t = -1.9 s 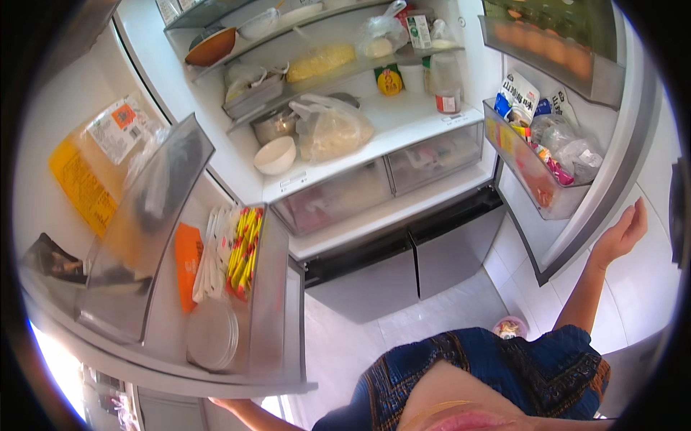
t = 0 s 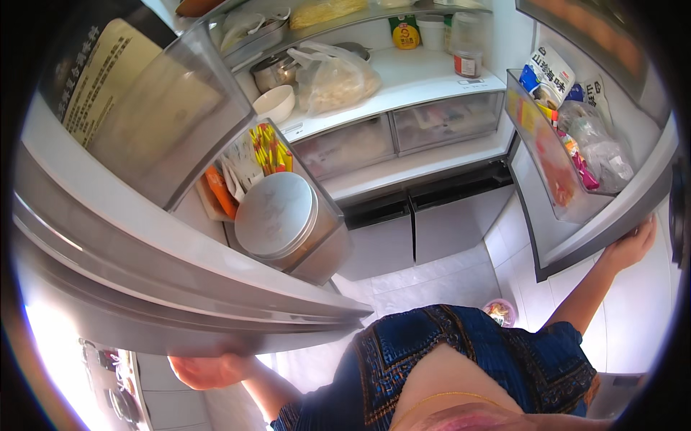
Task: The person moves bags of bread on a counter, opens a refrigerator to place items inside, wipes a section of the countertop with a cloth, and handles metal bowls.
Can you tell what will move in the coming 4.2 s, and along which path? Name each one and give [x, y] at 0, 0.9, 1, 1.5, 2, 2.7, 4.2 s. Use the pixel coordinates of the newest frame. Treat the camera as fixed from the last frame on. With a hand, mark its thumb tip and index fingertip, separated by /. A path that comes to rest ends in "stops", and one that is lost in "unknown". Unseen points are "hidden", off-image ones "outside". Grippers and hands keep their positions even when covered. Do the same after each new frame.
left-hinged gray refrigerator door: [184, 226] [199, 249] [199, 249] [199, 249] [199, 249] [199, 249] [175, 215]
right-hinged gray refrigerator door: [594, 140] [599, 112] [602, 113] [598, 85] [596, 112] stops

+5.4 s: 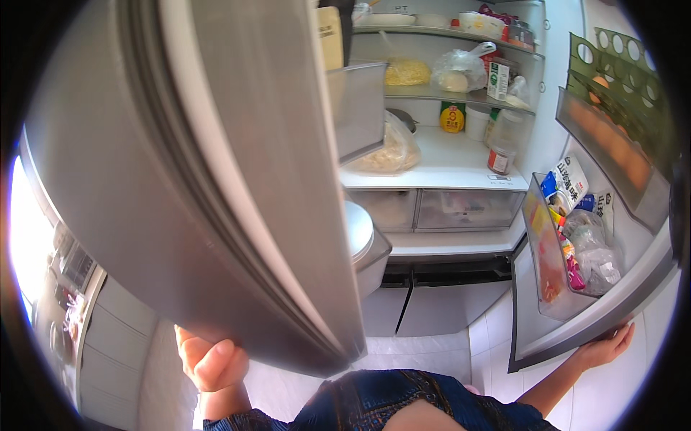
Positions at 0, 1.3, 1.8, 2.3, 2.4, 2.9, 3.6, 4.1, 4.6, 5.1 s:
left-hinged gray refrigerator door: [216, 183] [333, 155] [338, 148] [339, 144] [343, 145] [340, 179] [340, 179] [340, 179] [340, 179] hidden
right-hinged gray refrigerator door: [605, 221] hidden hidden [560, 254] [551, 262] [484, 224] [419, 249] hidden hidden hidden
left hand: [233, 341]/[230, 344] [450, 195]/[449, 193] [450, 158]/[459, 150] [452, 159]/[457, 146] [454, 159]/[458, 145] [369, 273]/[367, 265] outside [243, 413]/[241, 413] outside outside

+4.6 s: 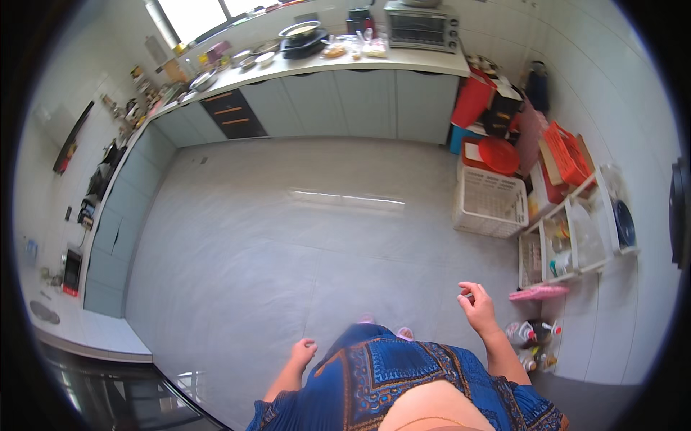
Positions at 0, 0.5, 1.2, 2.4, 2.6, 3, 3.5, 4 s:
left hand: [316, 346]/[313, 341] [297, 309]/[293, 307] [268, 243]/[266, 245] [199, 191]/[199, 194] [196, 206]/[197, 209] [175, 158]/[174, 159] [170, 151]/[171, 154] [164, 129]/[164, 129]
right hand: [459, 299]/[461, 287] [354, 235]/[351, 227] [296, 145]/[295, 145] [202, 120]/[202, 121] [193, 124]/[194, 125] [187, 117]/[188, 117] [181, 104]/[181, 103] [190, 99]/[190, 98]

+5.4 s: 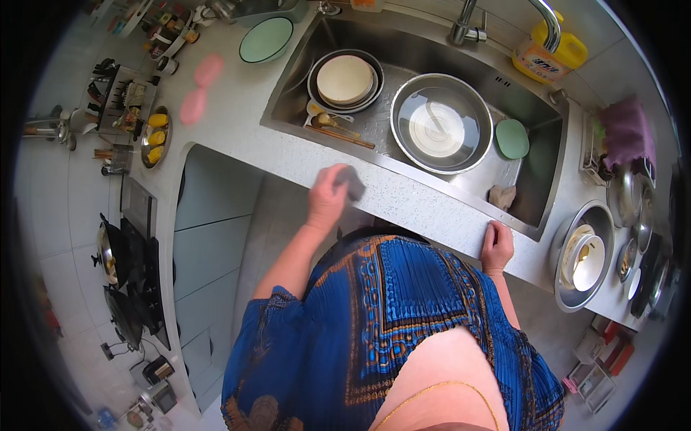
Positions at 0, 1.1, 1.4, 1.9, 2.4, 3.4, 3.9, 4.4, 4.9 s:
dark gray cloth: [349, 183] [281, 154] [375, 178] [269, 141] [245, 133] [258, 148] [379, 167] [464, 217] [457, 216]
left hand: [343, 183]/[343, 166] [293, 158]/[280, 144] [380, 194]/[381, 170] [271, 137]/[267, 135] [252, 131]/[240, 131] [257, 138]/[252, 136] [376, 170]/[375, 155] [447, 226]/[466, 202] [400, 170]/[401, 157]
right hand: [492, 226]/[493, 224] [491, 227]/[492, 226] [492, 227]/[493, 225] [493, 229]/[494, 227] [501, 227]/[502, 225] [491, 230]/[493, 228] [489, 229]/[491, 228] [487, 228]/[491, 225] [446, 234]/[457, 213]

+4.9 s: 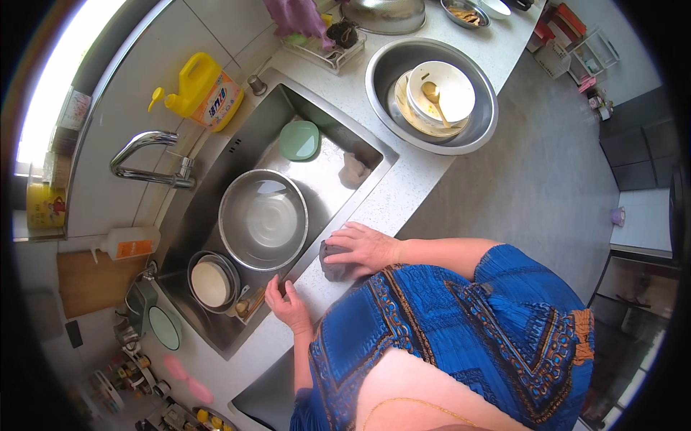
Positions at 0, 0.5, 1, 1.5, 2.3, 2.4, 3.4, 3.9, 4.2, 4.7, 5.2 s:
dark gray cloth: [335, 260] [418, 164] [406, 172] [413, 184] stops
steel wok lid with black knob: outside outside outside outside outside outside outside outside outside outside [260, 342]
left hand: [288, 284]/[277, 278] [292, 292]/[277, 288] [292, 289]/[278, 287] [292, 282]/[278, 283] [334, 425]/[329, 428] outside outside outside unknown
right hand: [354, 267]/[334, 256] [429, 171]/[422, 153] [416, 176]/[408, 157] [349, 232]/[331, 230] [272, 314]/[272, 307] [272, 312]/[272, 304] [243, 381]/[245, 377] [297, 413]/[298, 409] [325, 410]/[326, 405] [404, 358]/[402, 353] [431, 335]/[427, 332]

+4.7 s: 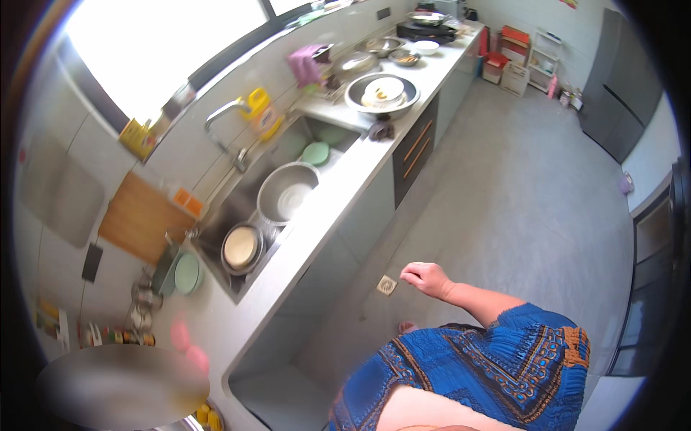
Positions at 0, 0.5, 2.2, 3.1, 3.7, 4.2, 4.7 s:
steel wok lid with black knob: [178, 426] [272, 255] [460, 62] [390, 38] stops
left hand: [193, 398]/[188, 397] [292, 231]/[297, 234] [450, 60]/[458, 65] [428, 96]/[424, 93] [428, 96]/[424, 93] [428, 97]/[423, 94] [401, 69]/[396, 70]
right hand: [405, 276]/[405, 277] [429, 254]/[426, 256] [490, 70]/[487, 78] [408, 36]/[410, 41] [415, 38]/[418, 45] [415, 37]/[415, 42] [436, 56]/[432, 59]

